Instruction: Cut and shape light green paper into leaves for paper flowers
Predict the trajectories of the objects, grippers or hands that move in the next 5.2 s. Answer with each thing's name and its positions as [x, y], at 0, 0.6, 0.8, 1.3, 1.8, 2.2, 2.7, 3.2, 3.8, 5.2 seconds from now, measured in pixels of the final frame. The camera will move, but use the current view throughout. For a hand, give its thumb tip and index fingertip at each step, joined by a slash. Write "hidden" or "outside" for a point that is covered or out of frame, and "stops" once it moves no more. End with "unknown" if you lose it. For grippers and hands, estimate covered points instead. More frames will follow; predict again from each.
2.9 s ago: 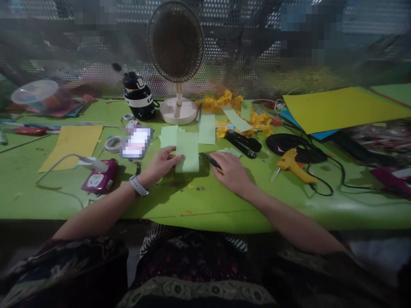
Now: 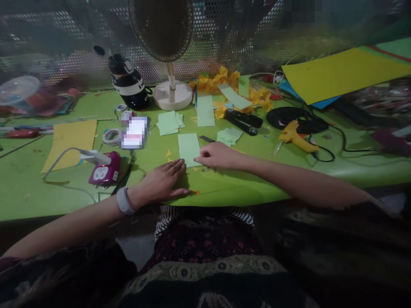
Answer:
yellow and black utility knife: [209, 140] [209, 140] [209, 140] [209, 140] [209, 140] [209, 140] [224, 151] [227, 156] [233, 154] [230, 159]
folded light green paper: [189, 150] [188, 150] [189, 150] [189, 150] [190, 151] [190, 151] [191, 150] [191, 150] [198, 144] hidden
left hand: [189, 193]/[186, 166] [189, 193]/[186, 166] [189, 193]/[186, 165] [192, 165]/[180, 170] [189, 170]/[173, 173] [180, 159]/[170, 167] [190, 186]/[197, 159] [190, 186]/[197, 159] [202, 175]/[204, 152] unknown
right hand: [194, 162]/[202, 167] [190, 168]/[201, 169] [199, 167]/[209, 169] [203, 166]/[213, 168] [202, 165]/[213, 168] [207, 160]/[212, 162] [226, 157]/[226, 152] [233, 161]/[228, 156] [237, 157]/[230, 153] [231, 163]/[225, 158]

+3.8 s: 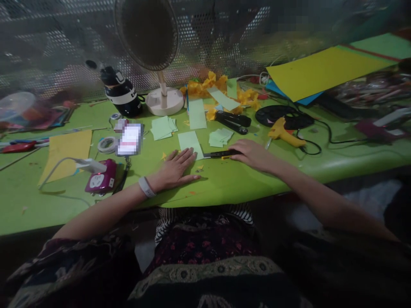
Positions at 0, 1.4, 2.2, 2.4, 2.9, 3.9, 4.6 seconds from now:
yellow and black utility knife: [225, 153] [222, 158] [213, 160] [211, 159] [232, 159] [258, 153] [258, 153]
right hand: [230, 156]/[223, 153] [224, 162]/[219, 158] [216, 163]/[211, 160] [215, 162]/[211, 160] [240, 162]/[234, 159] [201, 160]/[200, 158] [201, 157]/[191, 155]

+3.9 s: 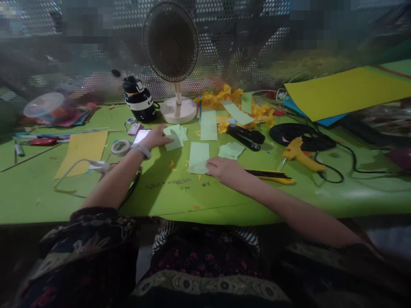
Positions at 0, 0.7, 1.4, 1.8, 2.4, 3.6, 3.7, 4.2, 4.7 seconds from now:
folded light green paper: [198, 158] [194, 155] [207, 156] [205, 158] [205, 160] [200, 161] stops
left hand: [173, 139]/[168, 127] [193, 146]/[192, 152] [196, 153]/[207, 159] [206, 163]/[208, 163] [206, 164]/[208, 165] [194, 161]/[191, 166] [190, 158]/[187, 158] [205, 190]/[206, 166] [206, 194]/[207, 167]
right hand: [208, 172]/[208, 170] [209, 170]/[199, 167] [208, 156]/[214, 161] [209, 154]/[214, 147] [211, 153]/[213, 144] [198, 151]/[201, 154] stops

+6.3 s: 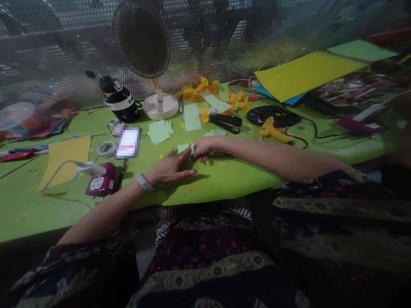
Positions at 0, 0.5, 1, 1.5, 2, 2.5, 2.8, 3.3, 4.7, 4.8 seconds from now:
yellow and black utility knife: [253, 151] [253, 151] [253, 151] [253, 151] [253, 151] [253, 151] [253, 151] [237, 153] [220, 151] [219, 151]
left hand: [195, 173]/[193, 146] [195, 172]/[193, 149] [193, 151]/[184, 154] [196, 162]/[184, 164] [186, 163]/[170, 164] [178, 151]/[171, 154] [193, 177]/[194, 154] [196, 170]/[192, 146] unknown
right hand: [192, 160]/[195, 161] [196, 160]/[202, 159] [197, 159]/[204, 159] [197, 159]/[202, 159] [197, 160]/[202, 159] [198, 159]/[202, 159] [202, 159]/[205, 158] [242, 157]/[241, 152] [223, 155]/[222, 152] [221, 154]/[219, 152]

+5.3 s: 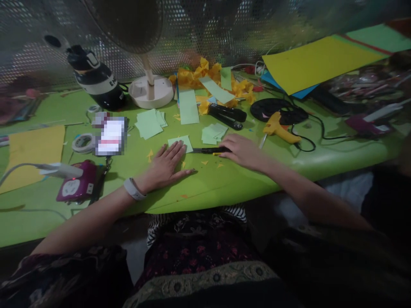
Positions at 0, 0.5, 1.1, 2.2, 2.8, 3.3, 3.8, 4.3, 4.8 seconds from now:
yellow and black utility knife: [218, 151] [214, 151] [212, 155] [206, 166] [245, 153] [245, 148] [240, 146] [274, 152] [274, 152]
folded light green paper: [180, 145] [182, 148] [182, 148] [181, 147] [177, 145] [152, 121] stops
left hand: [192, 175]/[189, 146] [176, 146]/[175, 145] [177, 147]/[177, 146] [177, 147]/[177, 146] [173, 150]/[173, 144] [145, 125]/[146, 122] [153, 126]/[152, 116] [155, 132]/[147, 117] unknown
right hand: [218, 155]/[216, 151] [216, 154]/[214, 151] [209, 158]/[209, 154] [213, 167]/[212, 163] [249, 155]/[245, 153] [247, 152]/[243, 147] [236, 144]/[233, 139] [204, 139]/[205, 134] [206, 139]/[205, 135]

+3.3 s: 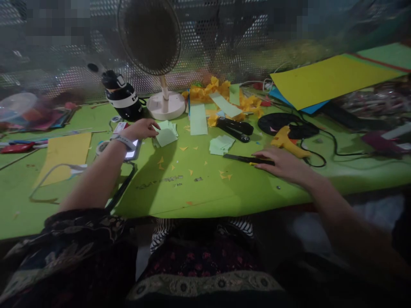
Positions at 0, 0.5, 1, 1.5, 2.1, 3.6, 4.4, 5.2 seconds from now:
yellow and black utility knife: [252, 160] [247, 158] [280, 166] stops
light green paper rectangle: [166, 139] [166, 139] [166, 139] [166, 139] [166, 137] [168, 138] [163, 141] [162, 161]
left hand: [159, 134]/[160, 131] [166, 135]/[165, 126] [167, 140]/[160, 127] unknown
right hand: [254, 164]/[250, 159] [243, 155]/[240, 150] [212, 148]/[213, 144] [214, 149]/[213, 145] [215, 150]/[213, 144] [214, 152]/[212, 147] [214, 152]/[212, 147] [204, 152]/[198, 132]

